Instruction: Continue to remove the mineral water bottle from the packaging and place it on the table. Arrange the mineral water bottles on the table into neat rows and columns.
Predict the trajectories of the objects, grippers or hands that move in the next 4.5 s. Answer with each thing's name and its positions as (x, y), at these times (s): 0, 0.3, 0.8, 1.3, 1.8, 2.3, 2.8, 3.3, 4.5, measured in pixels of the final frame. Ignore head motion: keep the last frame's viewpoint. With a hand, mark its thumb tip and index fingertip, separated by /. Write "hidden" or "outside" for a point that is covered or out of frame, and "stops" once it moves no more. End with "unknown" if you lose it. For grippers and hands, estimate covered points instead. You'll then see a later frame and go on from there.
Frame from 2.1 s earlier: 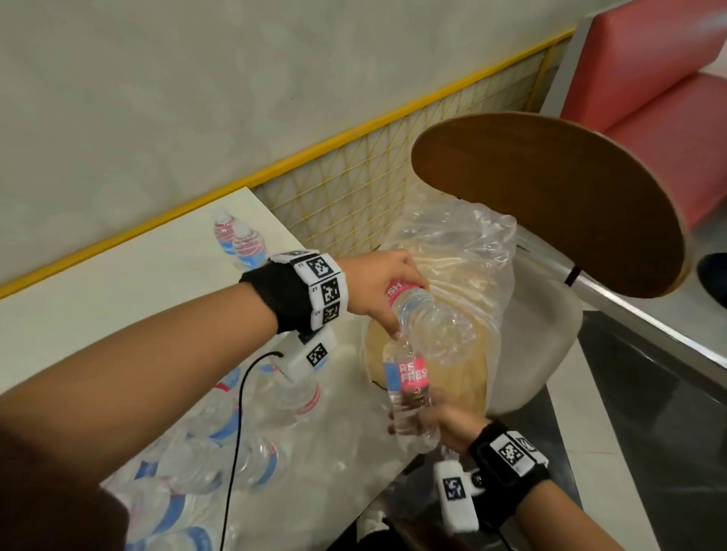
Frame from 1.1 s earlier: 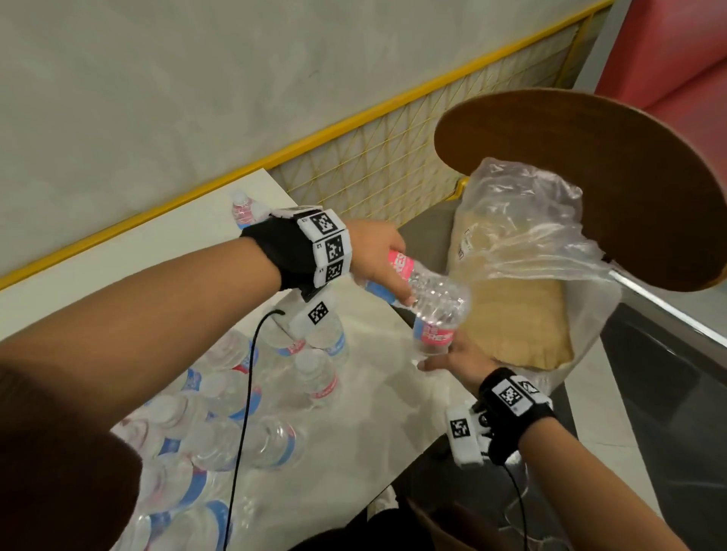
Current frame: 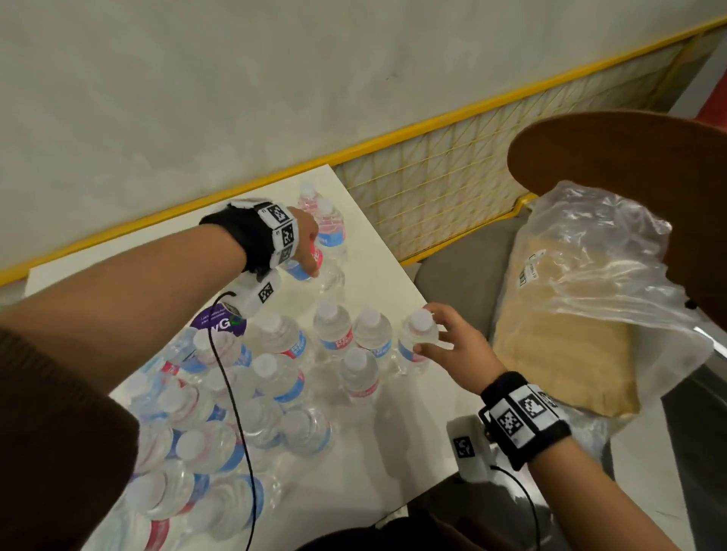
small water bottle with pink and blue label: (312, 266) (291, 292) (288, 296) (289, 296) (290, 296) (288, 297) (286, 295) (308, 297) (310, 313)
small water bottle with pink and blue label: (417, 340) (406, 317) (389, 291) (367, 278) (342, 250) stops
small water bottle with pink and blue label: (373, 335) (373, 335) (373, 335) (373, 335) (373, 335) (373, 335) (373, 335) (377, 314) (370, 284)
left hand: (321, 272)/(304, 243) (292, 297)/(294, 271) (279, 287)/(298, 265) (281, 285)/(296, 261) (278, 286)/(295, 261) (273, 284)/(288, 264) (276, 289)/(297, 261) (324, 281)/(328, 254) (347, 298)/(346, 292)
right hand: (415, 347)/(419, 315) (406, 322)/(408, 291) (401, 294)/(391, 262) (371, 265)/(361, 248) (346, 236)/(332, 222) (348, 232)/(330, 224) (341, 279)/(342, 257) (388, 298)/(365, 288) (375, 277)/(360, 256)

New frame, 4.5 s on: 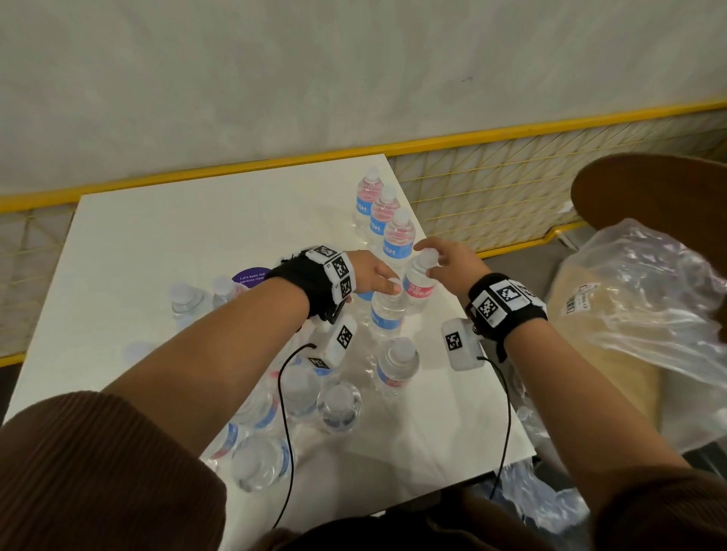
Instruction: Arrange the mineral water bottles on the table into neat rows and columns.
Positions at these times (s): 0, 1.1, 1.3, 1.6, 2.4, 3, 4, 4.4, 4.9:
small water bottle with pink and blue label: (419, 279) (418, 266) (419, 267) (417, 265) stops
small water bottle with pink and blue label: (396, 364) (396, 364) (396, 364) (396, 364) (396, 364) (395, 362) (432, 298) stops
small water bottle with pink and blue label: (387, 309) (385, 311) (384, 311) (385, 310) (385, 310) (389, 310) (373, 315) stops
left hand: (405, 288)/(400, 283) (398, 288)/(395, 282) (398, 289)/(395, 283) (399, 288)/(396, 281) (400, 290)/(398, 286) (395, 306)/(403, 278) (378, 309)/(382, 291) stops
right hand: (428, 274)/(417, 250) (419, 271)/(426, 238) (424, 274)/(424, 242) (423, 271)/(425, 242) (410, 270)/(427, 243) (391, 360)/(398, 332) (432, 309)/(436, 274) (427, 301)/(443, 265) (431, 306)/(439, 273)

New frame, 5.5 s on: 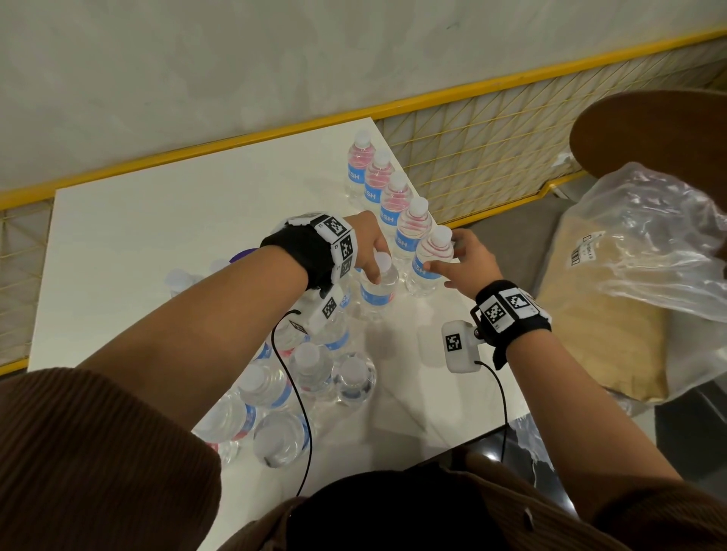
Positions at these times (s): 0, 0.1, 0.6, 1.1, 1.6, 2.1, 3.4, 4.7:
small water bottle with pink and blue label: hidden hidden hidden (363, 270) (364, 272) (363, 271) (330, 216) (332, 205)
small water bottle with pink and blue label: (378, 284) (378, 284) (378, 285) (409, 302) (449, 294) (450, 291) (443, 275) (443, 275)
small water bottle with pink and blue label: (353, 377) (353, 377) (353, 377) (353, 377) (353, 377) (353, 377) (376, 340) (361, 233)
left hand: (383, 279)/(387, 258) (382, 278)/(386, 258) (383, 284)/(388, 261) (364, 252)/(385, 249) (363, 253)/(384, 251) (365, 251)/(386, 249) (336, 199)/(330, 176) (322, 205)/(317, 184)
right hand: (425, 265)/(446, 237) (422, 264)/(445, 237) (388, 294)/(402, 274) (404, 311)/(412, 276) (440, 307)/(458, 268) (443, 304)/(466, 269) (376, 353)/(360, 323) (328, 187)/(328, 167)

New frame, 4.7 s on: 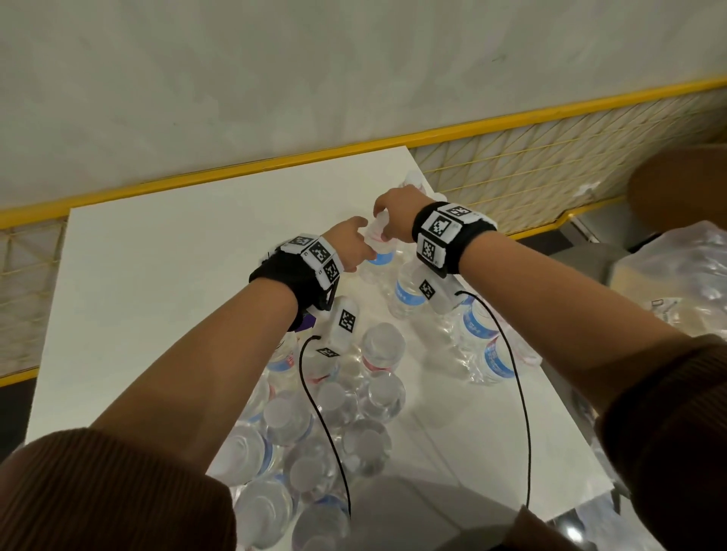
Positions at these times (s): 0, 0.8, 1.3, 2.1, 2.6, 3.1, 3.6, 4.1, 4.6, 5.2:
small water bottle with pink and blue label: (381, 252) (377, 248) (377, 248) (377, 248) (377, 245) (378, 247) (377, 251) (378, 243) (378, 243) (376, 234)
small water bottle with pink and blue label: (410, 284) (416, 285) (416, 285) (416, 285) (413, 284) (411, 274) (402, 272) (400, 281) (401, 268) hidden
left hand: (373, 255)/(365, 228) (429, 299)/(423, 277) (363, 365)/(360, 339) (346, 262)/(357, 233) (370, 236)/(376, 203) (380, 237)/(394, 214) (379, 240)/(387, 216) (361, 278)/(363, 248) (296, 335)/(306, 324) (293, 345)/(304, 333)
right hand: (380, 235)/(379, 211) (413, 361)/(417, 347) (381, 414)/(377, 376) (427, 306)/(445, 280) (412, 280)/(418, 248) (413, 267)/(415, 244) (400, 253)/(394, 228) (382, 267)/(373, 234) (408, 247)/(404, 231) (384, 204)/(377, 191)

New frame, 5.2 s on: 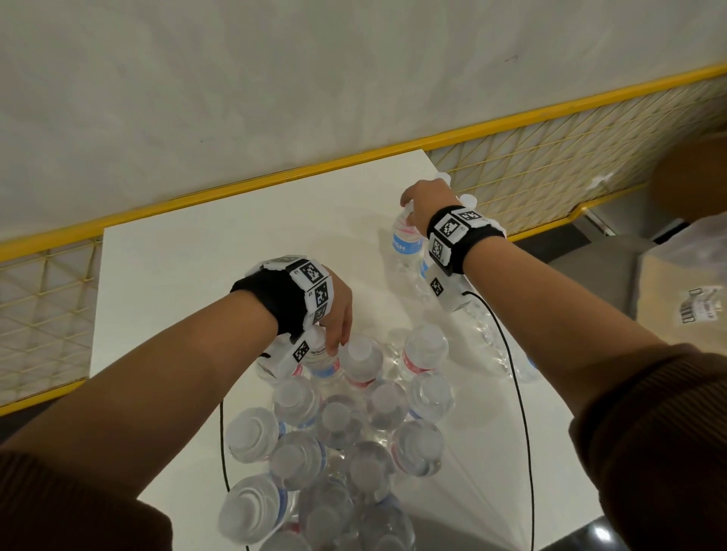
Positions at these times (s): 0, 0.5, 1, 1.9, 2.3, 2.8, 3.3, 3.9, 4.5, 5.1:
small water bottle with pink and blue label: (408, 237) (405, 224) stops
small water bottle with pink and blue label: hidden hidden (438, 265) (442, 267) (440, 263) (438, 266) (436, 264) (427, 249) (437, 235) (437, 235)
small water bottle with pink and blue label: (424, 350) (424, 350) (424, 350) (424, 350) (428, 349) (459, 317) (457, 309) (457, 309) (457, 311) (484, 331)
small water bottle with pink and blue label: (361, 360) (361, 360) (361, 360) (361, 360) (361, 360) (363, 365) (363, 364) (363, 363) (393, 346) (436, 308)
left hand: (340, 350)/(346, 337) (338, 349)/(345, 340) (390, 291)/(393, 269) (431, 264)/(456, 246) (433, 270)/(452, 244) (371, 368)/(388, 342) (369, 368)/(393, 347) (368, 367)/(392, 345) (413, 339)/(403, 324) (451, 294)/(438, 285)
right hand: (416, 208)/(408, 195) (407, 200)/(402, 185) (448, 254)/(449, 227) (445, 297)/(446, 271) (427, 358)/(414, 330) (466, 308)/(464, 281) (438, 250)/(438, 226) (428, 233)/(433, 214) (467, 296)/(458, 280) (492, 307)/(477, 287)

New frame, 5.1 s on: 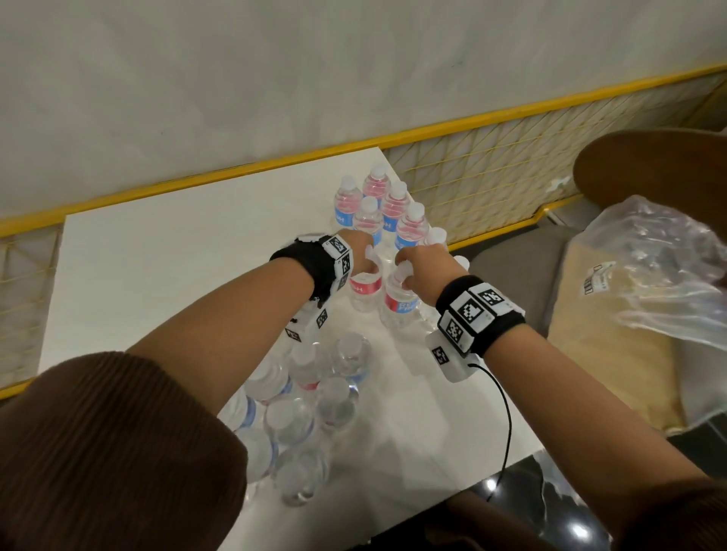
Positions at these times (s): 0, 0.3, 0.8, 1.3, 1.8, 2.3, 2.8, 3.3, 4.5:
small water bottle with pink and blue label: (400, 295) (401, 294) (399, 299) (399, 296) (399, 293) (399, 288) (399, 284) (405, 276) (405, 276)
small water bottle with pink and blue label: (365, 279) (365, 272) (373, 265) (375, 268) (377, 264) (378, 259) stops
left hand: (377, 266)/(365, 258) (368, 265)/(372, 245) (372, 260)/(388, 229) (380, 266)/(392, 234) (380, 258)/(389, 232) (388, 242)/(393, 224) (384, 245)/(386, 222) (324, 321)/(328, 297) (263, 398)/(281, 350)
right hand: (409, 275)/(399, 259) (414, 274)/(400, 260) (396, 284)/(409, 268) (407, 283)/(409, 259) (412, 276)/(407, 264) (421, 269)/(399, 248) (415, 265)/(399, 242) (348, 340)/(349, 324) (306, 445)/(338, 438)

